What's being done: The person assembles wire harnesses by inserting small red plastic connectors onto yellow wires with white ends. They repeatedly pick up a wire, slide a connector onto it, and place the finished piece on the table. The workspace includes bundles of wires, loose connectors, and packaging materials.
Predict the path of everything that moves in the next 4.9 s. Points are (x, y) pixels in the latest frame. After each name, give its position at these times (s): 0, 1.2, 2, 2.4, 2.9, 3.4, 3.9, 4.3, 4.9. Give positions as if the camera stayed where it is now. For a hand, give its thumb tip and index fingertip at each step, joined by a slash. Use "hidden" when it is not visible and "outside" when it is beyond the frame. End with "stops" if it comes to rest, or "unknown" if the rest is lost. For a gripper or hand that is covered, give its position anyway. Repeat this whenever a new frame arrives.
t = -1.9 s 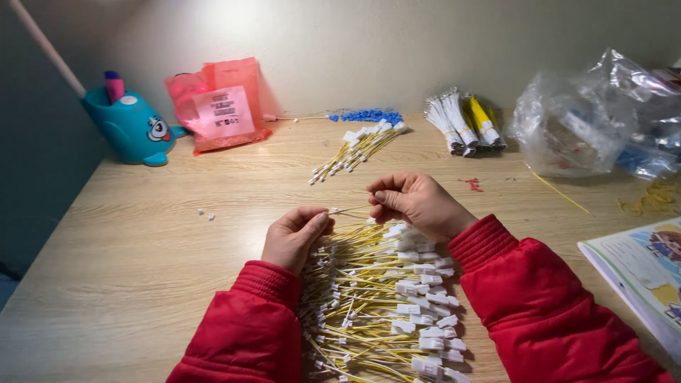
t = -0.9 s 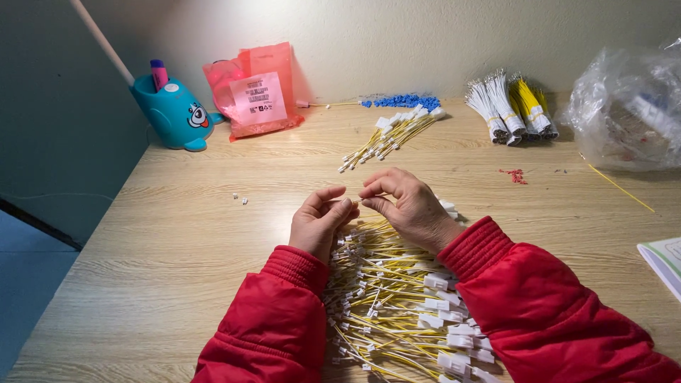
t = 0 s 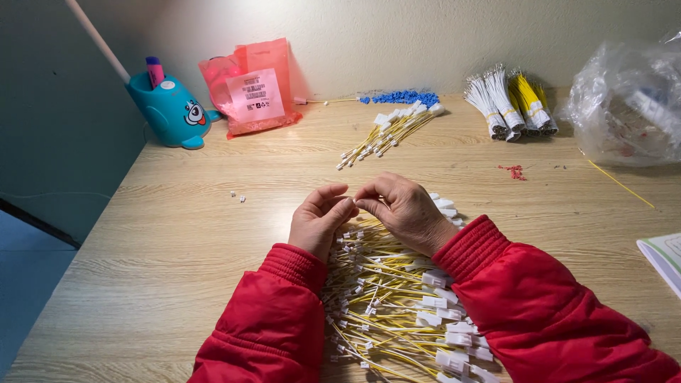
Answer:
small bunch of yellow wires with white ends: (390, 131) (390, 131) (390, 131) (390, 131) (390, 131) (384, 131) (390, 158) (386, 160) (400, 157)
left hand: (351, 202)/(344, 188) (351, 203)/(341, 186) (358, 208)/(347, 187) (359, 206)/(350, 183) (362, 217)/(365, 200) (360, 216)/(366, 202) stops
right hand: (356, 201)/(356, 198) (354, 205)/(352, 201) (366, 212)/(363, 208) (376, 209)/(379, 212) (425, 132)/(410, 124) (393, 132)/(377, 135) (409, 146)/(398, 143) (392, 138)/(384, 137) (437, 162)/(440, 160)

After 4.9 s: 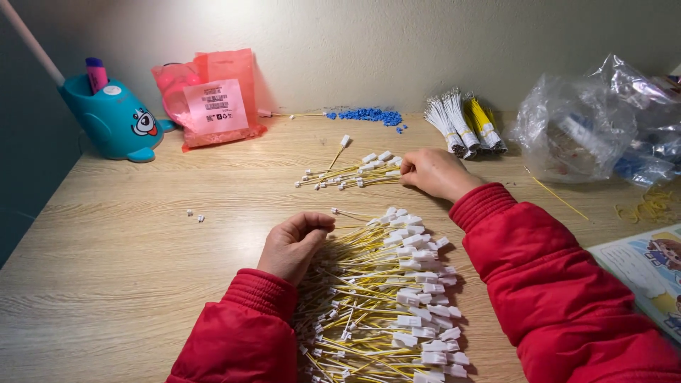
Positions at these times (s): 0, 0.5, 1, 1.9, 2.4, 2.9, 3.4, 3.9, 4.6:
yellow wire with white ends: hidden (385, 176) (358, 229) (357, 218) (357, 227) stops
left hand: (325, 232)/(332, 219) (325, 232)/(331, 218) (327, 221)/(321, 201) (327, 228)/(330, 214) (320, 228)/(318, 214) (319, 227)/(314, 209) (319, 228)/(315, 213) (326, 226)/(322, 211) (327, 226)/(322, 210)
right hand: (401, 179)/(404, 177) (402, 162)/(409, 163) (390, 214)/(386, 209) (382, 216)/(379, 214) (379, 221)/(382, 213) (466, 178)/(464, 178) (458, 180)/(458, 181) (414, 178)/(412, 172) (344, 227)/(337, 222)

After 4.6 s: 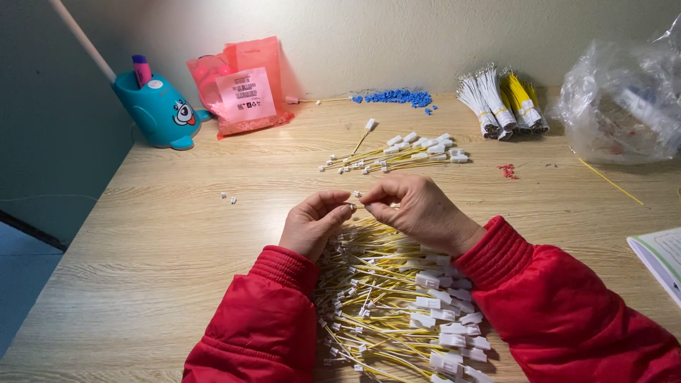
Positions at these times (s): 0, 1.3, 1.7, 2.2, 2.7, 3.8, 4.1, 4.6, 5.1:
yellow wire with white ends: (385, 209) (392, 214) (391, 215) (392, 217) (394, 219) hidden hidden hidden hidden
yellow wire with white ends: hidden hidden hidden hidden hidden hidden (400, 167) (400, 166) (376, 196)
left hand: (351, 208)/(347, 192) (351, 208)/(345, 190) (348, 209)/(342, 190) (351, 211)/(342, 190) (355, 213)/(346, 185) (355, 217)/(357, 202) (355, 218)/(357, 203) (355, 215)/(353, 196) (347, 202)/(348, 192)
right hand: (366, 208)/(360, 203) (356, 208)/(355, 207) (354, 211)/(354, 211) (353, 213)/(353, 211) (364, 215)/(364, 211) (431, 167)/(428, 162) (423, 168)/(424, 165) (415, 172)/(427, 175) (380, 192)/(392, 187)

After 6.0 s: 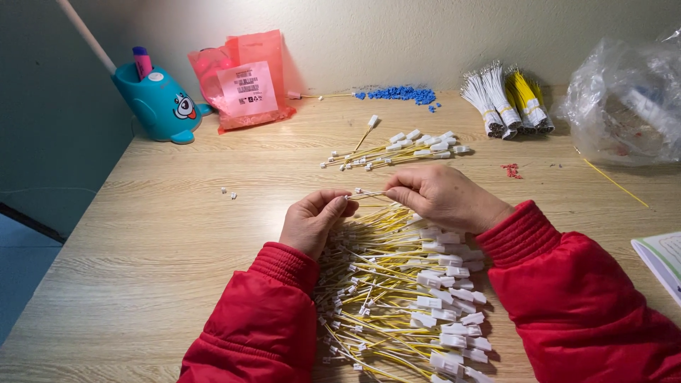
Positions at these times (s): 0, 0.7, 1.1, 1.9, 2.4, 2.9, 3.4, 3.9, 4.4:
yellow wire with white ends: (378, 195) (380, 180) (383, 181) (383, 179) (384, 181) (380, 183) (372, 191) (378, 194) (380, 195)
left hand: (346, 200)/(349, 192) (333, 193)/(339, 190) (335, 193)/(339, 194) (336, 192)/(340, 193) (335, 192)/(339, 193) (333, 194)/(337, 192) (331, 197)/(335, 194) (336, 197)/(339, 194) (339, 196)/(344, 196)
right hand: (387, 188)/(388, 197) (421, 166)/(417, 165) (429, 155)/(422, 164) (426, 163)/(423, 161) (425, 176)/(426, 159) (430, 171)/(426, 158) (511, 162)/(507, 167) (508, 164)/(504, 165) (504, 154)/(504, 157)

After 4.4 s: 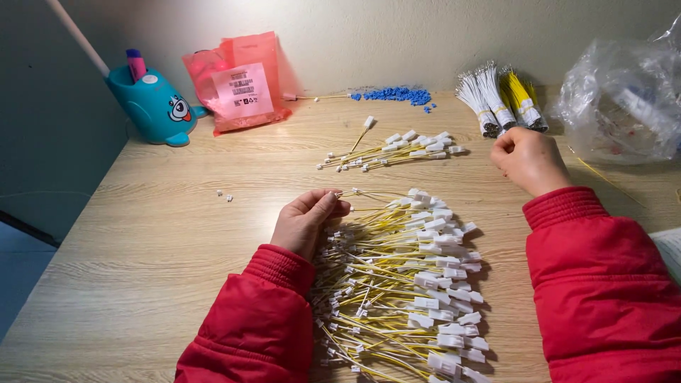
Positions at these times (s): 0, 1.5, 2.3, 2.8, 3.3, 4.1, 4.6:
yellow wire with white ends: (375, 194) (383, 203) (388, 205) stops
small red plastic connector: hidden (362, 200) (352, 197) (352, 196) (352, 198) stops
left hand: (333, 195)/(339, 195) (349, 200)/(349, 193) (352, 198)/(352, 192) (353, 200)/(353, 193) (352, 200)/(353, 195) (350, 196)/(350, 191) (346, 198)/(348, 199)
right hand: (498, 151)/(497, 154) (366, 206)/(357, 197) (355, 201)/(341, 180) (356, 202)/(345, 181) (354, 204)/(344, 188) (354, 203)/(355, 202) (348, 204)/(352, 206)

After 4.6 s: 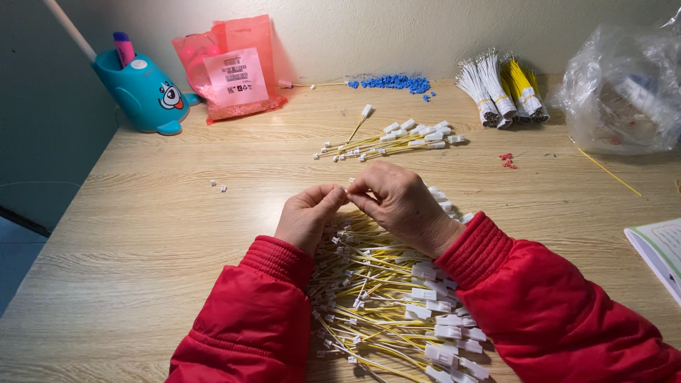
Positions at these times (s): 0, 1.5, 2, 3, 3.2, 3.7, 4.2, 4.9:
yellow wire with white ends: hidden hidden hidden (378, 160) (383, 200) (373, 189) (379, 192) (379, 193)
left hand: (345, 189)/(347, 190) (350, 192)/(349, 193) (354, 201)/(353, 200) (349, 196)/(345, 174) (353, 197)/(349, 178) (347, 199)/(346, 191) (337, 196)/(341, 197) (340, 197)/(345, 200)
right hand: (347, 194)/(351, 197) (360, 198)/(352, 193) (402, 163)/(391, 162) (394, 151)/(396, 150) (379, 177)/(378, 179) (377, 183)/(378, 189) (399, 155)/(413, 174) (506, 167)/(513, 170)

